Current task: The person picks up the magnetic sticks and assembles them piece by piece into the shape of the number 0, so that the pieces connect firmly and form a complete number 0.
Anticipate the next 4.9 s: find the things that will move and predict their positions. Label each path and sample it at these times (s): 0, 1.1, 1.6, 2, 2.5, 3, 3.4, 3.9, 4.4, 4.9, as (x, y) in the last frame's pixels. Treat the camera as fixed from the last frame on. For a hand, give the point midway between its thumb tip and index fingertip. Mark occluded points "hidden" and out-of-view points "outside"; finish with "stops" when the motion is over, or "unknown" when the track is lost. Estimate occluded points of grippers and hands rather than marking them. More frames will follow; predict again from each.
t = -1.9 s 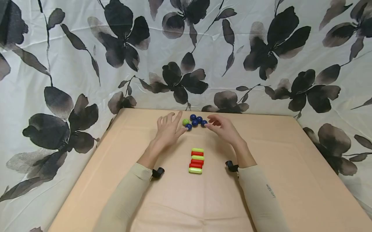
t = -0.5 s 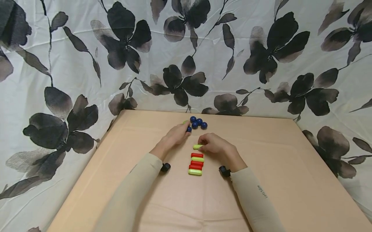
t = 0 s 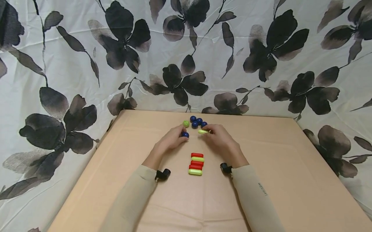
blue magnetic ball: (204, 124) (204, 124) (205, 123) (206, 124) (208, 127) (209, 133) (207, 135) (207, 134) (207, 133) (208, 131)
left hand: (186, 135) (190, 134) (190, 134) (191, 134) (191, 134) (190, 134) (190, 134) (191, 135) (191, 133) (195, 132)
right hand: (201, 133) (196, 136) (204, 121) (204, 124) (205, 127) (206, 134) (204, 136) (201, 136) stops

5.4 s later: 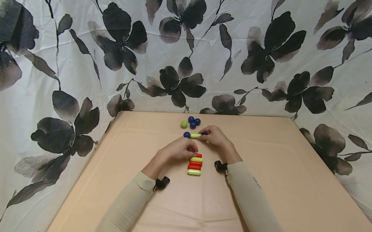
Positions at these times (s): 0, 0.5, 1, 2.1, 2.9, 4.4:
red magnetic stick: (197, 155) (197, 152) (188, 141) stops
left hand: (195, 155) (195, 154) (186, 145) (185, 142) (185, 140) (187, 130)

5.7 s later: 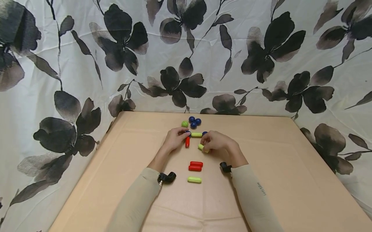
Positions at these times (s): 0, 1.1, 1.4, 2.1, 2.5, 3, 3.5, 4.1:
lime green magnetic stick: (202, 148) (207, 142) stops
left hand: (188, 132) (188, 132) (188, 131) (188, 131) (188, 131) (189, 131) (188, 130) (184, 120)
right hand: (202, 150) (206, 144) (206, 140) (205, 140) (206, 137) (202, 134) stops

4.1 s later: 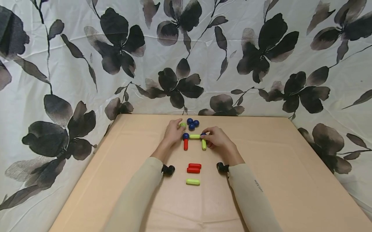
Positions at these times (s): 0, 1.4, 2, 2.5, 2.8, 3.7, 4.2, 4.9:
green magnetic ball: (183, 126) (201, 151) (204, 152) stops
left hand: (182, 122) (202, 153) (205, 154) (207, 153) (207, 152) (184, 142) (185, 142) (184, 123)
right hand: (200, 137) (200, 137) (200, 137) (200, 136) (200, 136) (200, 136) (191, 134) (189, 137)

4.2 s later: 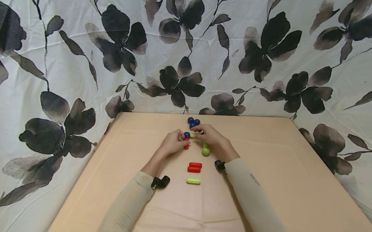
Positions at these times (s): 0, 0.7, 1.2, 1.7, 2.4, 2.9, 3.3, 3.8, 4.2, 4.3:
blue magnetic ball: (192, 126) (192, 126) (193, 126) (193, 127) (191, 126) (181, 126) (182, 146) (184, 150) stops
left hand: (186, 141) (185, 123) (192, 122) (192, 122) (189, 124) (181, 126) (183, 148) (185, 153) stops

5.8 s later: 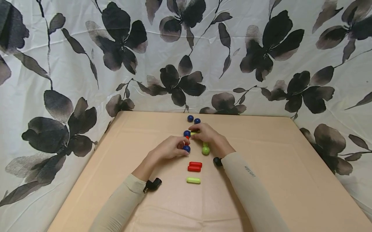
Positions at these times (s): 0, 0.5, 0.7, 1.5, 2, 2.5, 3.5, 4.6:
red magnetic stick: (196, 164) (196, 164) (196, 164) (197, 164) (196, 161) (192, 154) (186, 156) (185, 157)
left hand: (188, 151) (188, 151) (188, 151) (196, 165) (193, 164) (190, 160) (185, 160) (183, 162)

